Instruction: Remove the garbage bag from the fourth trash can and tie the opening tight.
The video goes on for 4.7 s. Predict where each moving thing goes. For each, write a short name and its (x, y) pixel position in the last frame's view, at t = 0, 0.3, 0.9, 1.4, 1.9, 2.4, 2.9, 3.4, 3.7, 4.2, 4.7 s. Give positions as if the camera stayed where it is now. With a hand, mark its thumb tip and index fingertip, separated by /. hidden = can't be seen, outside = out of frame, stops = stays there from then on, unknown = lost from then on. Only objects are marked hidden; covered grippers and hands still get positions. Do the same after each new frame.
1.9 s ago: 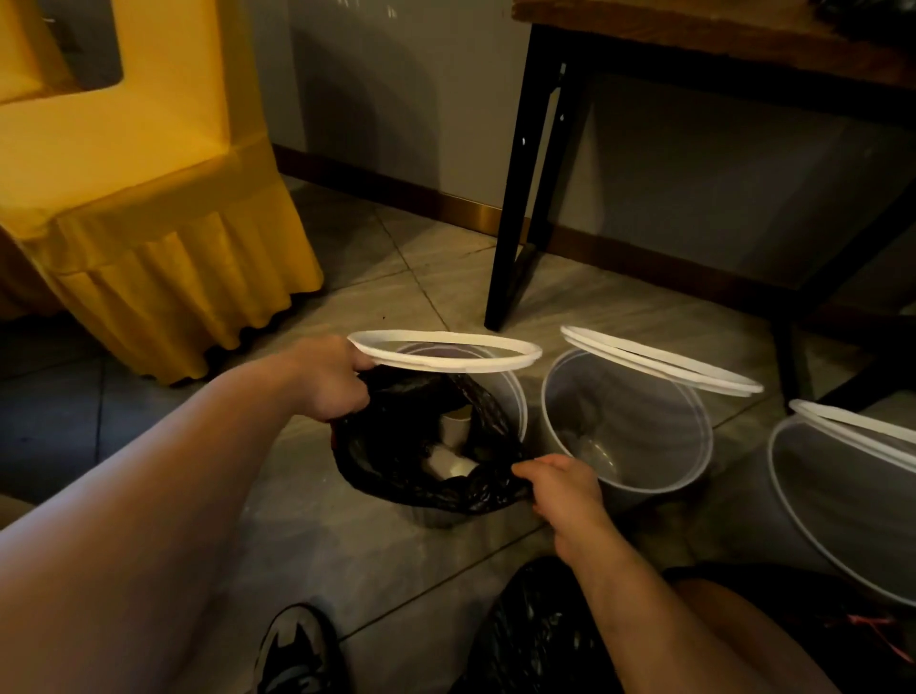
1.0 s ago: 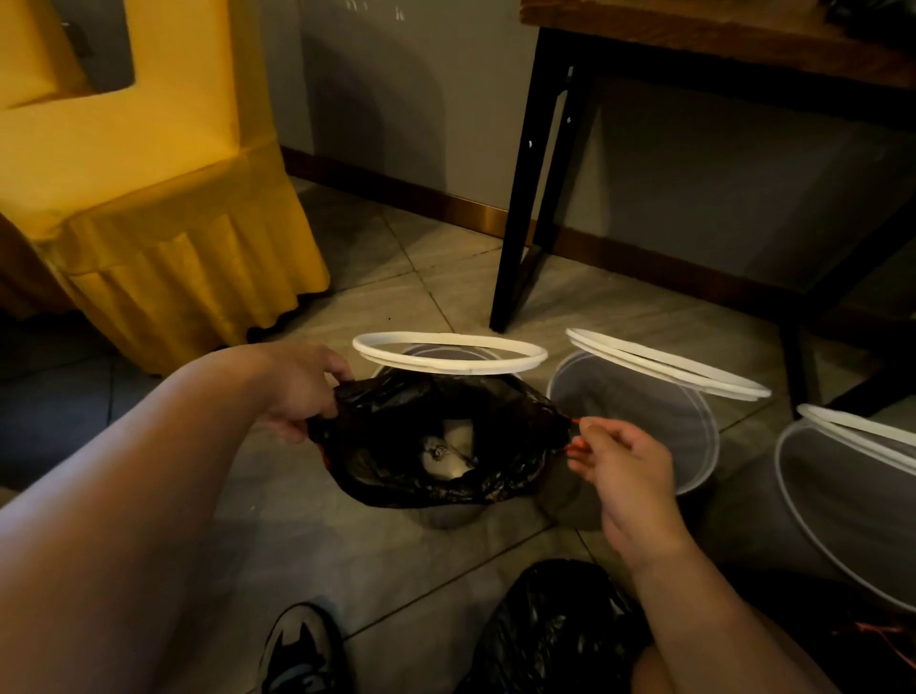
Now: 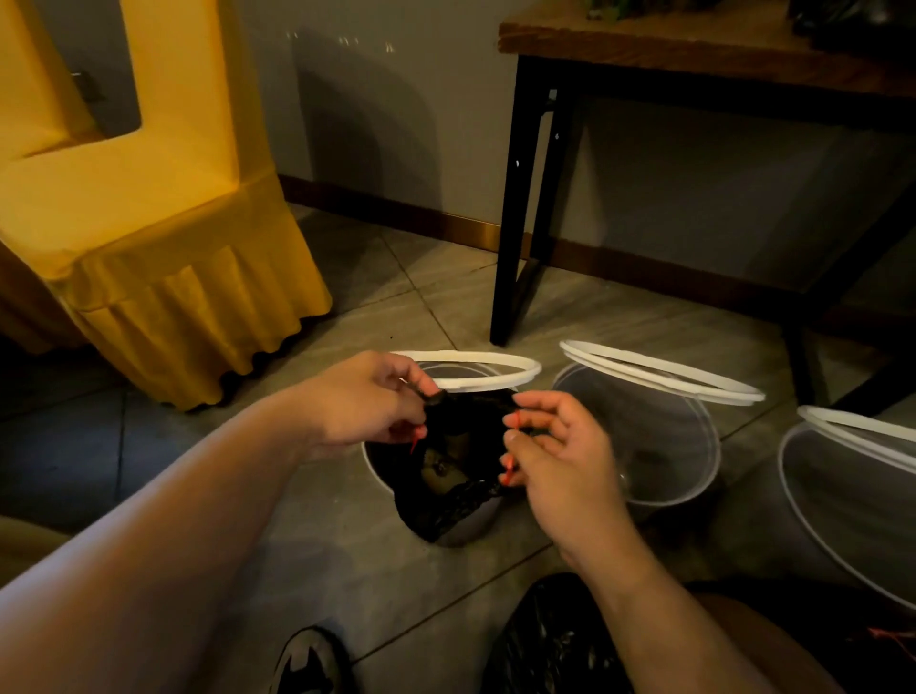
filled black garbage bag with red drawstrings: (448, 461) (436, 478) (450, 451) (460, 450) (443, 491) (419, 490) (402, 458) (398, 454) (403, 453) (407, 453) (437, 449)
left hand: (420, 418)/(436, 398) (481, 373)/(486, 388) (460, 336)/(471, 360) (428, 437)/(428, 419) (506, 368)/(512, 394) (484, 332)/(502, 405) (449, 310)/(458, 324) (470, 362)/(488, 343) (450, 347)/(469, 320) (456, 342)/(476, 308) (376, 360)/(373, 364)
right hand: (508, 436)/(510, 408) (479, 437)/(481, 406) (500, 462)/(505, 435) (549, 420)/(573, 415) (480, 456)/(480, 437) (401, 461)/(427, 403) (428, 435)/(436, 421) (429, 424)/(432, 458) (452, 420)/(447, 449) (434, 405)/(450, 394) (569, 376)/(561, 390)

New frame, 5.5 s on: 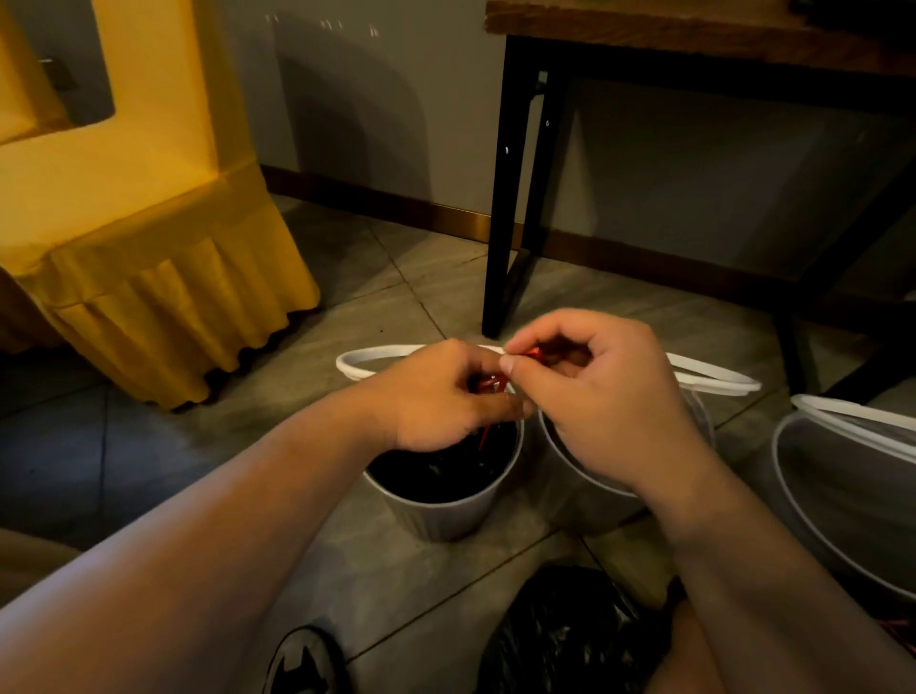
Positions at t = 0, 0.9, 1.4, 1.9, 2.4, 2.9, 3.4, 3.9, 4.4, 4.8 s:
filled black garbage bag with red drawstrings: (441, 469) (428, 460) (422, 467) (428, 465) (434, 462) (436, 448) (434, 448) (451, 440) (449, 441) (399, 353)
left hand: (528, 399)/(539, 400) (482, 366)/(477, 371) (469, 416)/(476, 386) (462, 423)/(457, 411) (463, 426)/(452, 409) (322, 449)/(313, 462) (299, 446)/(288, 449) (451, 489)/(456, 428) (436, 436)/(434, 442) (367, 313)/(387, 324)
right hand: (507, 362)/(503, 351) (466, 441)/(467, 436) (464, 407)/(473, 379) (478, 404)/(492, 392) (507, 386)/(521, 367) (605, 421)/(615, 397) (608, 442)/(616, 417) (498, 492)/(489, 492) (465, 486)/(457, 486) (467, 427)/(459, 431)

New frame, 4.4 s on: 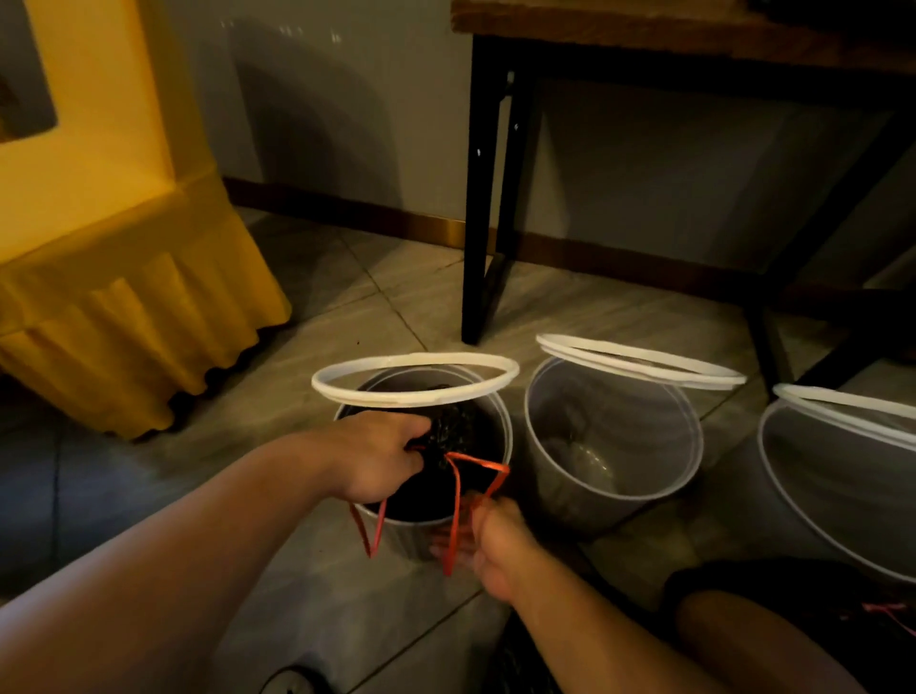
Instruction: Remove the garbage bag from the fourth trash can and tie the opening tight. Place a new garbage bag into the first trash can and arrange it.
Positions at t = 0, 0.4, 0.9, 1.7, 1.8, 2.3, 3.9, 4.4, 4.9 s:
filled black garbage bag with red drawstrings: (437, 455) (384, 363) (341, 380) (423, 561) hidden hidden (433, 508) stops
empty black garbage bag: hidden hidden hidden hidden outside outside (472, 325) (481, 303) (489, 285)
left hand: (423, 452)/(421, 458) (343, 324)/(365, 335) (187, 243)/(253, 246) (412, 523)/(411, 531) unknown
right hand: (456, 500)/(447, 501) (454, 438)/(446, 442) (448, 422)/(439, 433) (454, 456)/(452, 457) (463, 455)/(453, 463) (839, 37)/(825, 36) (589, 286)/(591, 277) unknown

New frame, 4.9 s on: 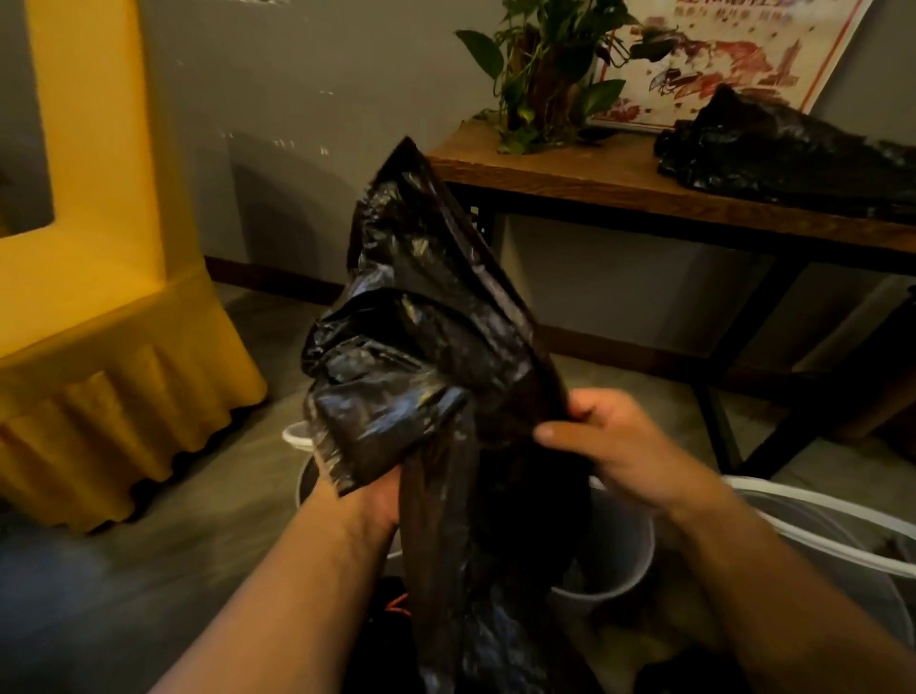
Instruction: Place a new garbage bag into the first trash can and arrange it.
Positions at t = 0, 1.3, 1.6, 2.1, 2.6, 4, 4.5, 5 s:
empty black garbage bag: (451, 401) (504, 524) (511, 488) (520, 426) (535, 447) (554, 475) (547, 516) (533, 508)
left hand: (409, 427)/(440, 419) (431, 423)/(468, 435) (405, 409)/(437, 384) (381, 419)/(409, 372) (409, 427)/(418, 417) (446, 458)/(463, 455) (428, 517)/(441, 472) (405, 507)/(419, 501)
right hand: (535, 436)/(532, 422) (583, 439)/(560, 443) (631, 445)/(606, 436) (683, 439)/(680, 412) (683, 471)/(656, 428) (696, 479)/(709, 498) (674, 498)/(682, 500) (668, 517)/(674, 522)

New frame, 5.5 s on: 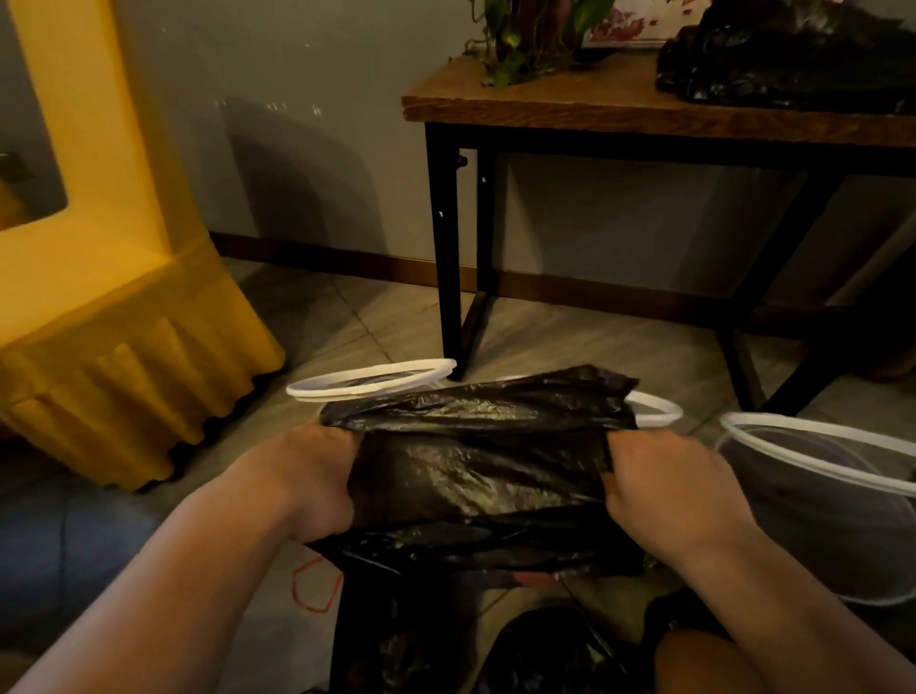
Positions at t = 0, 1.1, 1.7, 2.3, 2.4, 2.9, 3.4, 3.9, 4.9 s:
empty black garbage bag: (479, 472) (379, 440) (406, 462) (400, 449) (396, 444) (400, 438) (405, 417) (390, 423) (385, 424)
left hand: (357, 502)/(376, 464) (350, 445)/(350, 408) (382, 473)/(386, 464) (375, 436)/(371, 432) (369, 433)/(369, 427) (371, 439)/(390, 427) (364, 457)/(363, 402) (339, 471)/(329, 435) (343, 488)/(331, 439)
right hand: (607, 466)/(606, 461) (414, 417)/(404, 401) (418, 465)/(421, 459) (428, 423)/(421, 403) (429, 428)/(422, 415) (440, 444)/(424, 408) (455, 432)/(457, 396) (465, 439)/(474, 417) (443, 410)/(445, 395)

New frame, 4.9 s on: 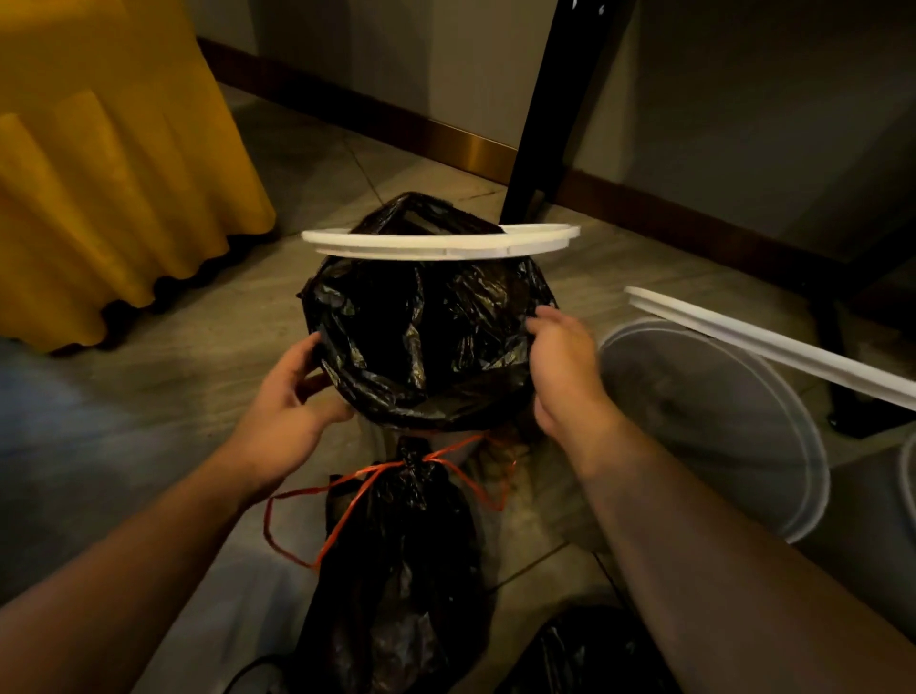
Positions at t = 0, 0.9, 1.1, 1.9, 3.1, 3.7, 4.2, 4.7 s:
filled black garbage bag with red drawstrings: (401, 572) (401, 572) (401, 572) (401, 572) (401, 572) (401, 572) (427, 606) (414, 604)
empty black garbage bag: (429, 326) (422, 332) (422, 331) (436, 354) (430, 344) stops
white trash can rim ring: (441, 240) (428, 177) (435, 112) (435, 112) (423, 238) (440, 349) (438, 344) (441, 362)
left hand: (350, 408)/(340, 332) (353, 248)/(374, 246) (362, 242)/(374, 241) (368, 252)/(390, 252) (223, 268)/(304, 302) (349, 352)/(360, 294) (429, 530)/(440, 478) (465, 460)/(478, 438)
right hand: (524, 322)/(527, 301) (510, 272)/(505, 284) (485, 255)/(488, 261) (496, 256)/(481, 263) (578, 225)/(546, 198) (477, 396)/(494, 360) (449, 430)/(460, 420) (435, 485)/(449, 444)

